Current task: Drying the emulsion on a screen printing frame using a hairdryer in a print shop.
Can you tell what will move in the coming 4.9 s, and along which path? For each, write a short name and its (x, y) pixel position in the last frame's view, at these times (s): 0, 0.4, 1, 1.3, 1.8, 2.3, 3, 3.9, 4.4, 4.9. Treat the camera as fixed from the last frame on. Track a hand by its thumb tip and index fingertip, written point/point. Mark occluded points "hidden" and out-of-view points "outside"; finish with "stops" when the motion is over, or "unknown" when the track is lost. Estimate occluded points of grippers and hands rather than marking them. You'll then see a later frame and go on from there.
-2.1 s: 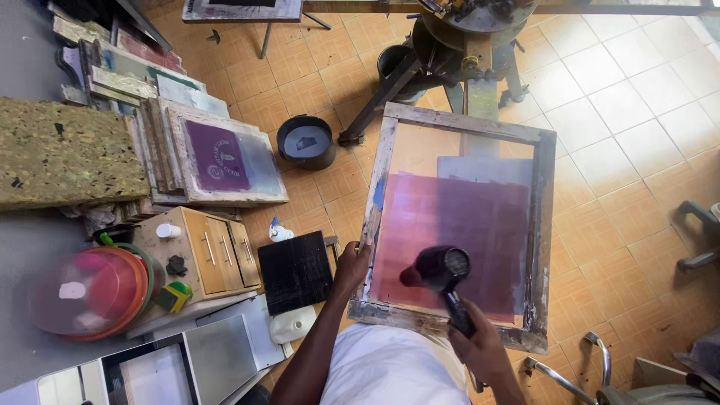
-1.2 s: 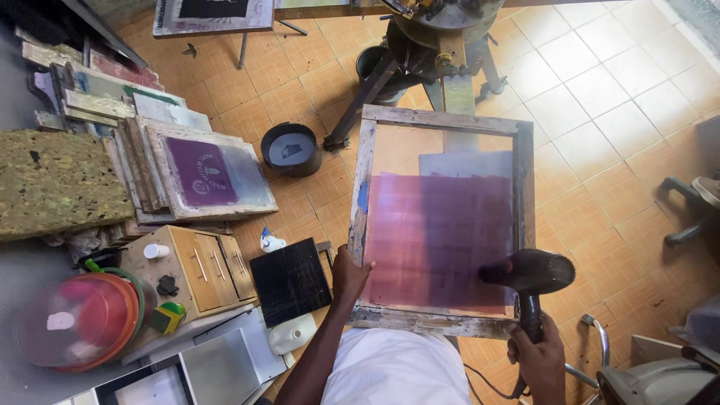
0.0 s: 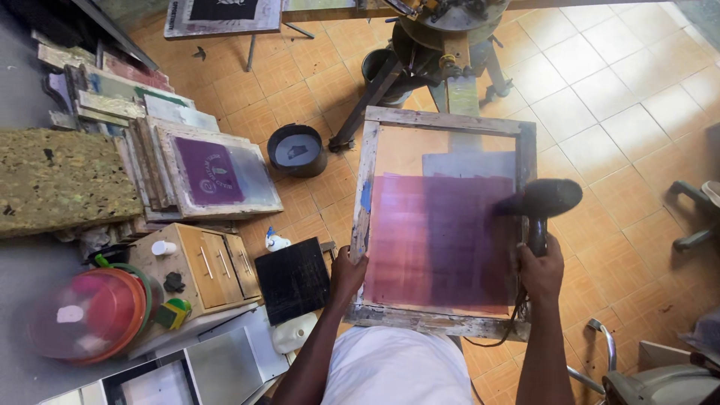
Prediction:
black hairdryer: (543, 200) (524, 180) (522, 173) (476, 171) (407, 165) (400, 234) (462, 272) (547, 276) (532, 244) (526, 220)
left hand: (364, 254)/(353, 249) (363, 254)/(352, 249) (363, 253)/(352, 250) (364, 254)/(353, 249) (364, 252)/(354, 249) (353, 241)/(358, 256) stops
right hand: (523, 244)/(537, 235) (507, 225)/(524, 213) (500, 220)/(514, 211) (463, 218)/(473, 207) (406, 216)/(412, 194) (409, 290)/(413, 265) (459, 333)/(463, 317) (521, 323)/(526, 322) (507, 288)/(516, 294) (505, 266)/(513, 267)

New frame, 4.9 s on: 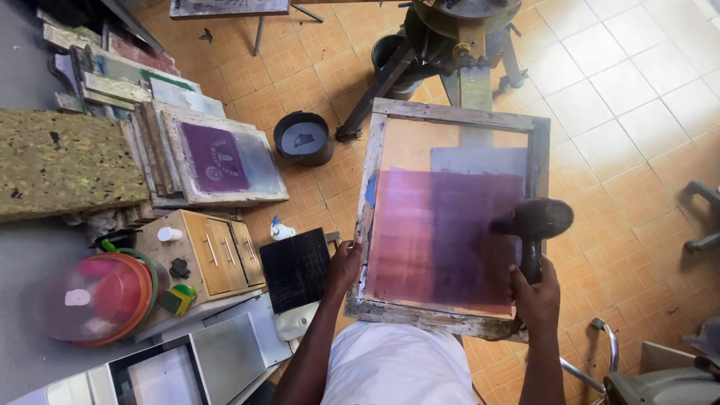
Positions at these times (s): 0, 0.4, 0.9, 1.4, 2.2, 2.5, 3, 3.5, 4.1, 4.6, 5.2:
black hairdryer: (537, 220) (525, 198) (463, 175) (425, 164) (410, 262) (447, 280) (550, 286) (553, 241) (514, 183) (479, 187) (440, 180)
left hand: (359, 238)/(359, 245) (361, 239)/(357, 245) (361, 244)/(358, 247) (362, 243)/(357, 246) (363, 246)/(355, 248) (375, 254)/(346, 242) (374, 257)/(353, 245) (376, 248)/(360, 247) (380, 238)/(369, 241) (380, 245)/(371, 249) (373, 247)/(365, 249)
right hand: (513, 266)/(520, 267) (504, 247)/(518, 235) (454, 225)/(465, 210) (424, 213)/(434, 198) (418, 316)/(422, 293) (450, 337)/(455, 309) (524, 332)/(531, 337) (521, 285)/(531, 285) (492, 227)/(505, 214) (466, 234)/(475, 220) (430, 231)/(438, 216)

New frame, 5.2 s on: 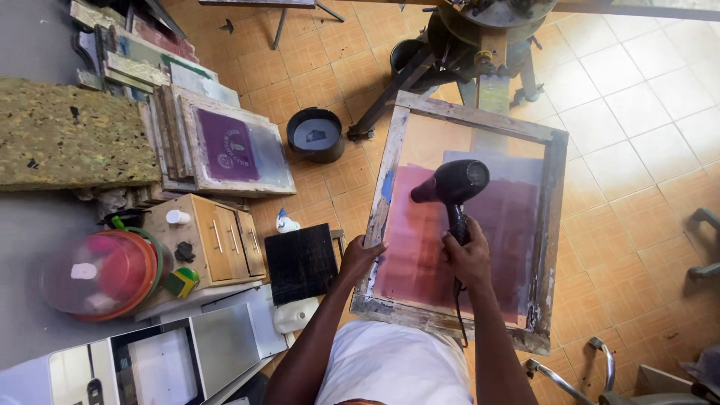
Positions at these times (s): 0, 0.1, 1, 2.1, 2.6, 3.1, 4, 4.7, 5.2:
black hairdryer: (456, 183) (448, 181) (418, 260) (471, 281) (553, 303) (575, 252) (487, 194) outside (681, 333)
wooden screen printing frame with pink emulsion: (466, 216) (466, 216) (465, 215) (466, 216) (465, 218) (463, 219) (465, 218) (499, 171) (543, 193)
left hand: (383, 245)/(373, 247) (386, 245)/(376, 246) (372, 231)/(363, 251) (374, 232)/(363, 251) (373, 235)/(362, 252) (372, 235)/(362, 252) (385, 248)/(371, 249) (418, 201)/(395, 196) (429, 213)/(440, 200)
right hand: (442, 233)/(451, 219) (437, 231)/(445, 216) (424, 316)/(426, 297) (466, 337)/(469, 326) (528, 350)/(534, 351) (542, 292)/(551, 294) (470, 245)/(475, 236) (639, 387)/(674, 368) unknown

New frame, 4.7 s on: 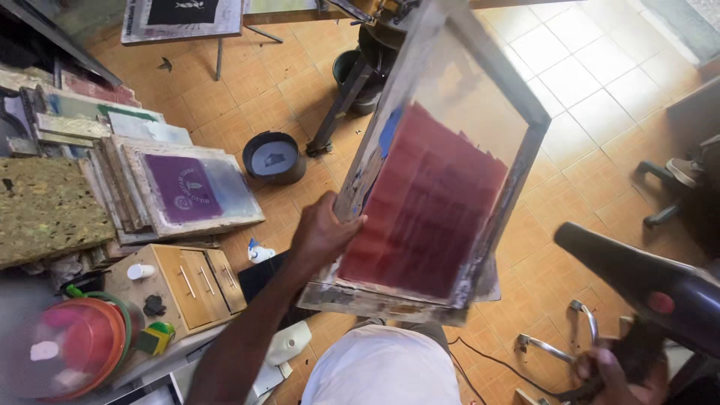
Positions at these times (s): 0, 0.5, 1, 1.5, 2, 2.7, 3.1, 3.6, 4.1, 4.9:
black hairdryer: (658, 295) (622, 291) (589, 288) (446, 235) (432, 235) (428, 226) (368, 203) (379, 245) (455, 263) (491, 235)
wooden screen printing frame with pink emulsion: (433, 174) (470, 192) (422, 228) (419, 217) (420, 218) (427, 220) (423, 220) stops
left hand: (364, 217)/(343, 215) (371, 230)/(379, 215) (378, 313)/(397, 301) (386, 305)/(405, 295) (348, 266)/(316, 251) (327, 270)/(332, 285) (350, 273)/(330, 259) (384, 296)/(353, 267) (402, 295)/(381, 258) (399, 294)/(378, 260)

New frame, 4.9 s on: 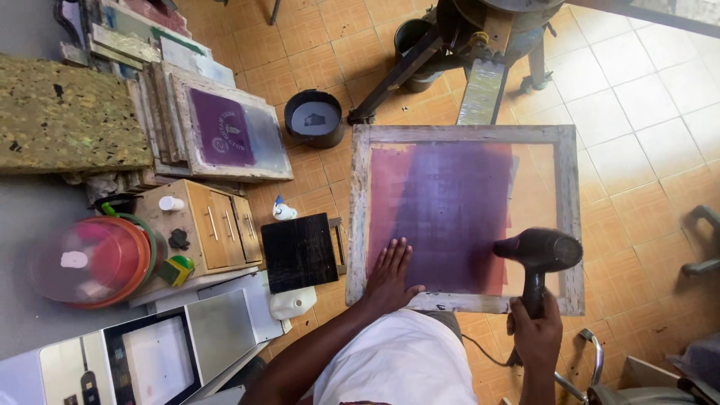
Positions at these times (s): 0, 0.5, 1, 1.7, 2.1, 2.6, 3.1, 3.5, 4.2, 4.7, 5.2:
black hairdryer: (543, 252) (540, 196) (534, 144) (413, 146) (403, 172) (424, 203) (452, 207) (449, 205) (414, 209) (503, 241) (553, 244)
left hand: (424, 286)/(410, 247) (419, 294)/(411, 255) (419, 299)/(414, 259) (419, 298)/(416, 262) (415, 297)/(413, 263) (413, 283)/(399, 252) (414, 286)/(397, 251) (415, 287)/(400, 252) (413, 269)/(382, 239) (420, 271)/(397, 235) (422, 273)/(400, 237)
right hand: (514, 298)/(520, 299) (515, 243)/(527, 230) (507, 192)/(523, 180) (415, 199)/(420, 181) (405, 223)/(410, 206) (427, 257)/(432, 242) (452, 263)/(457, 254) (449, 260)/(453, 244) (421, 263)/(426, 240) (489, 295)/(498, 278) (525, 292)/(531, 294)

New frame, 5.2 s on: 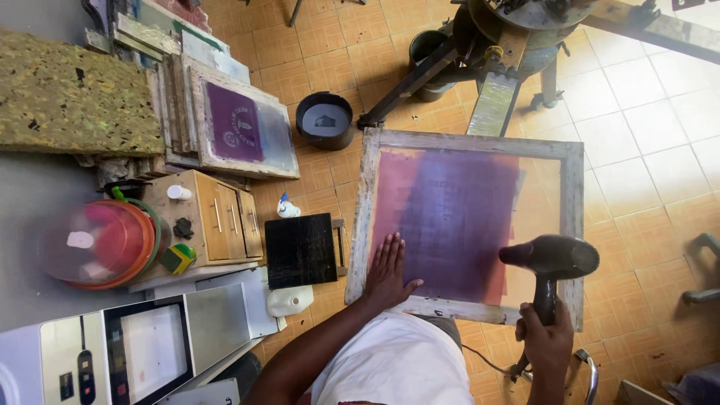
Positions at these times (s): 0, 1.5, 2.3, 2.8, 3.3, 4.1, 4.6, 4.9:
black hairdryer: (555, 259) (474, 186) (486, 267) (484, 257) (484, 259) (532, 166) (459, 144) (419, 141)
left hand: (422, 279)/(403, 241) (422, 283)/(405, 241) (444, 277)/(444, 249) (433, 272)/(428, 243) (425, 262)/(420, 237) (415, 268)/(397, 235) (417, 276)/(401, 242) (419, 281)/(407, 244)
right hand: (524, 304)/(530, 307) (457, 239)/(465, 230) (464, 319)/(485, 302) (463, 310)/(483, 289) (464, 312)/(483, 293) (506, 213)/(525, 201) (443, 197)/(459, 180) (414, 193)/(426, 174)

